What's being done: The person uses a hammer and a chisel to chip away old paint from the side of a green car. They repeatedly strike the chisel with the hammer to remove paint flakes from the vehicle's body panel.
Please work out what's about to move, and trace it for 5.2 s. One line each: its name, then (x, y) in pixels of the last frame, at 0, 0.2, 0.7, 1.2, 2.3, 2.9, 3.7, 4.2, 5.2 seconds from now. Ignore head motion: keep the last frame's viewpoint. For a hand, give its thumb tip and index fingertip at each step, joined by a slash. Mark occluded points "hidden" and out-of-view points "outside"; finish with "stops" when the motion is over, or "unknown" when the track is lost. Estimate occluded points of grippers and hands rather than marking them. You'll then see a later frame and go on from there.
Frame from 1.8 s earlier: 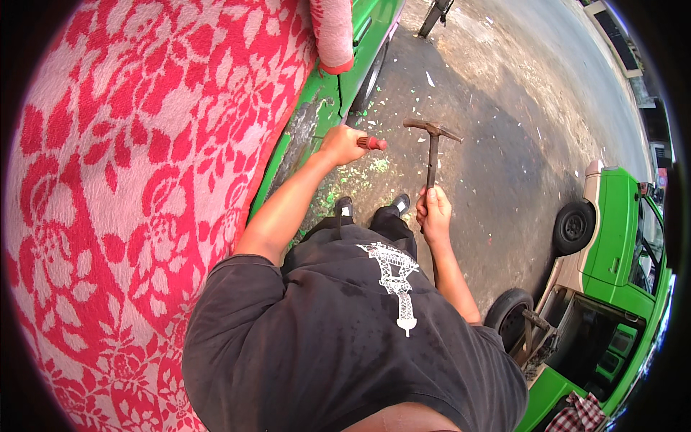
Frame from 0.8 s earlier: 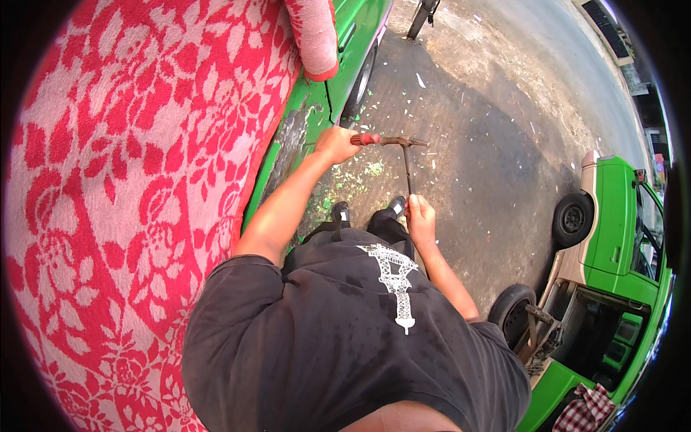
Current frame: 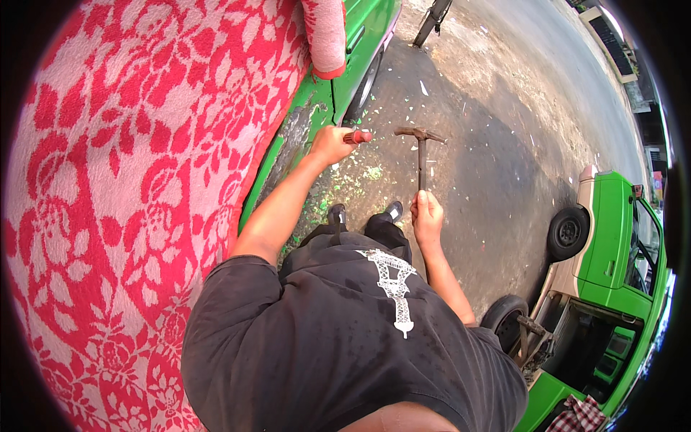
rusty metal hammer: (422, 154) (419, 158) (419, 158) (442, 159) (426, 161) (427, 161) (446, 160) (426, 162) (432, 163)
red-handled chisel: (351, 137) (349, 143) (352, 144) (349, 141) (354, 144) (356, 144) (356, 151) stops
left hand: (355, 143)/(352, 139) (353, 147)/(348, 144) (358, 149)/(348, 147) (356, 147)/(351, 142) (360, 148)/(352, 147) (361, 149)/(353, 146) (360, 155)/(349, 154) stops
right hand: (422, 191)/(414, 204) (419, 194)/(412, 207) (420, 195)/(413, 207) (431, 195)/(422, 205) (423, 196)/(415, 208) (424, 198)/(416, 209) (439, 195)/(432, 207) (424, 197)/(418, 210) (430, 197)/(423, 211)

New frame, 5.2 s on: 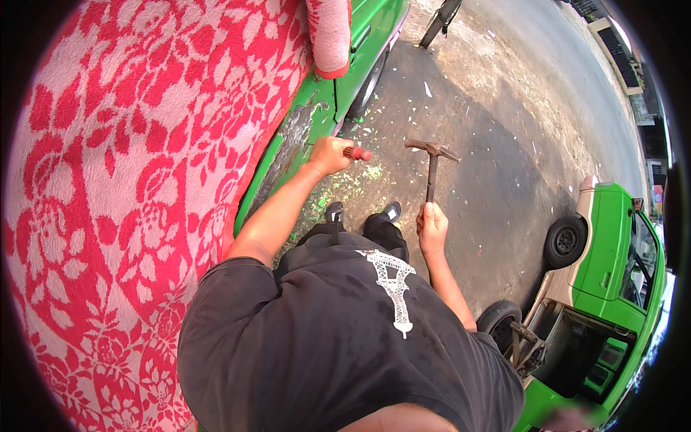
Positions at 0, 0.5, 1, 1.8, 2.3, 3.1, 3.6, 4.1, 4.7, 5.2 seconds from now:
rusty metal hammer: (433, 168) (424, 167) (442, 169) (422, 156) (415, 194) (426, 157) (436, 124) (437, 126) (409, 97) (407, 89)
red-handled chisel: (352, 152) (351, 151) (347, 144) (348, 153) (341, 154) (338, 166) (333, 177) (342, 207) (335, 175) (339, 172)
left hand: (356, 155)/(345, 153) (359, 153)/(345, 152) (356, 148)/(346, 146) (355, 156)/(342, 155) (349, 155)/(335, 155) (344, 165)/(332, 164) (346, 174)/(333, 167) (350, 190)/(342, 192) (339, 172)/(334, 156) (343, 172)/(339, 156)
right hand: (429, 203)/(421, 216) (423, 202)/(418, 216) (419, 202)/(416, 216) (421, 194)/(417, 210) (410, 215)/(407, 217) (427, 194)/(424, 201) (454, 157)/(452, 167) (460, 154)/(456, 159) (438, 129)/(436, 134) (432, 122)/(431, 129)

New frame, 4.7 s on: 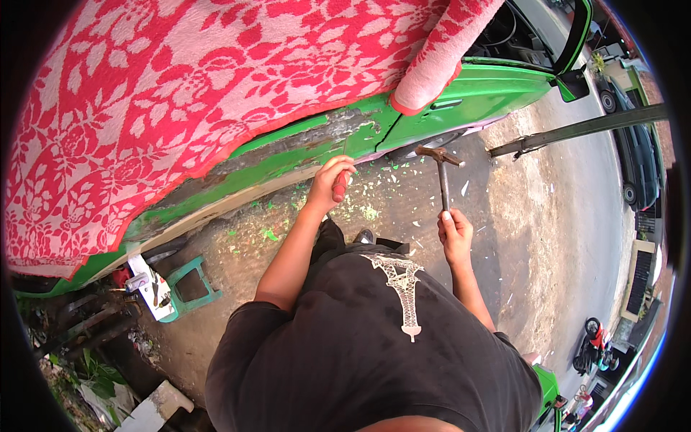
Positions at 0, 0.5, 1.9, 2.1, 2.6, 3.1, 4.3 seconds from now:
rusty metal hammer: (443, 174) (446, 166) (428, 178) (428, 176) (423, 174) (391, 191) (410, 184)
left hand: (345, 183)/(352, 169) (348, 186)/(356, 172) (351, 161)/(352, 156) (353, 162)/(354, 156) (353, 165)/(356, 159) (352, 161)/(355, 156) (345, 169)/(352, 161)
right hand: (443, 213)/(439, 217) (443, 205)/(438, 209) (445, 209)/(442, 206) (445, 207)/(443, 205) (441, 205)/(439, 202) (421, 212)/(423, 203) (432, 208)/(434, 204)

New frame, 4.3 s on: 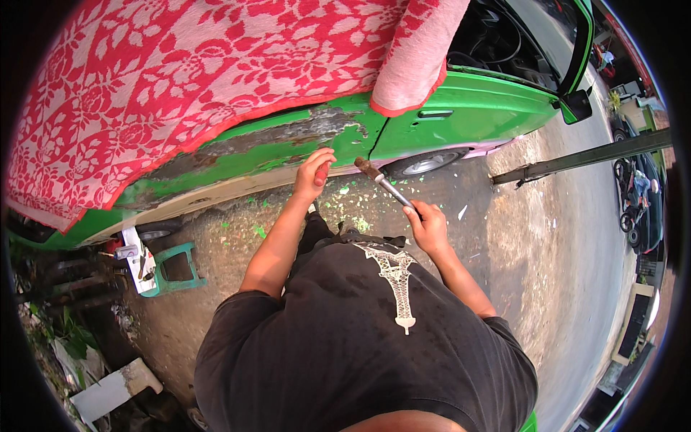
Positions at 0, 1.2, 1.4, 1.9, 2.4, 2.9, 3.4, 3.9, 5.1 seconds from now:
rusty metal hammer: (384, 184) (384, 183) (373, 184) (344, 191) (370, 189) (373, 189) (359, 191) (379, 187) (379, 187)
right hand: (404, 210)/(408, 207) (402, 211)/(405, 208) (394, 211)/(398, 207) (379, 209)/(384, 201) (394, 214)/(398, 210) (396, 214)/(399, 210) (386, 214)/(391, 209) (396, 214)/(400, 210) (397, 216)/(400, 211)

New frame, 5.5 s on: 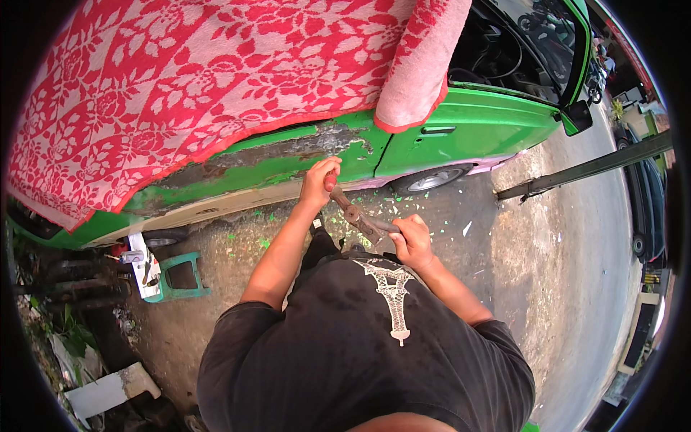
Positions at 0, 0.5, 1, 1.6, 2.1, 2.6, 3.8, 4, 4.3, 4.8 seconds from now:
rusty metal hammer: (362, 218) (384, 200) (384, 200) (382, 199) (355, 201) (370, 202) (379, 202) (381, 200) (380, 200) (349, 205)
red-handled chisel: (330, 179) (330, 190) (326, 194) (330, 192) (330, 180) (327, 185) (321, 193) (323, 192) (327, 189) (331, 179)
left hand: (332, 179)/(334, 171) (332, 187)/(334, 182) (329, 194)/(331, 187) (331, 194)/(333, 185) (334, 185)/(332, 177) (329, 186)/(331, 180) (324, 195)/(325, 188) (325, 191)/(327, 187) (330, 190)/(330, 184) (330, 187)/(331, 178)

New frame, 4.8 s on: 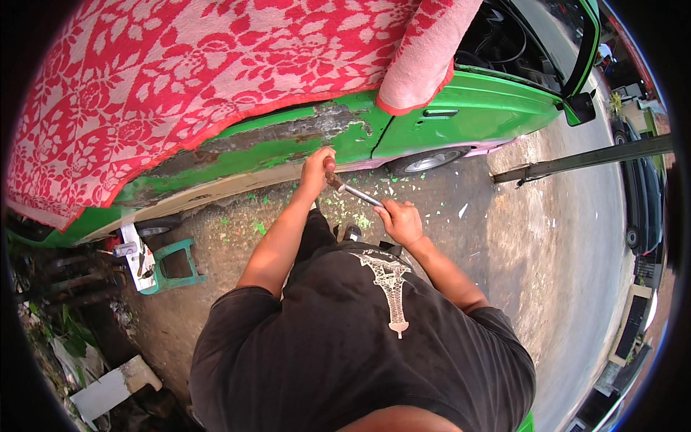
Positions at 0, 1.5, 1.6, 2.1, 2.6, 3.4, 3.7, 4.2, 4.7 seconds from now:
rusty metal hammer: (349, 189) (374, 183) (376, 182) (380, 183) (377, 186) (368, 190) (374, 191) (355, 206) (347, 196)
red-handled chisel: (329, 162) (322, 177) (320, 176) (320, 174) (319, 174) (319, 175) (322, 179) (327, 180) (324, 172)
right hand: (377, 212)/(383, 209) (391, 210)/(394, 208) (394, 211)/(397, 207) (397, 211)/(400, 207) (395, 212)/(399, 210) (391, 212)/(396, 208) (397, 215)/(401, 212) (382, 223)/(386, 216) (378, 216)/(383, 208)

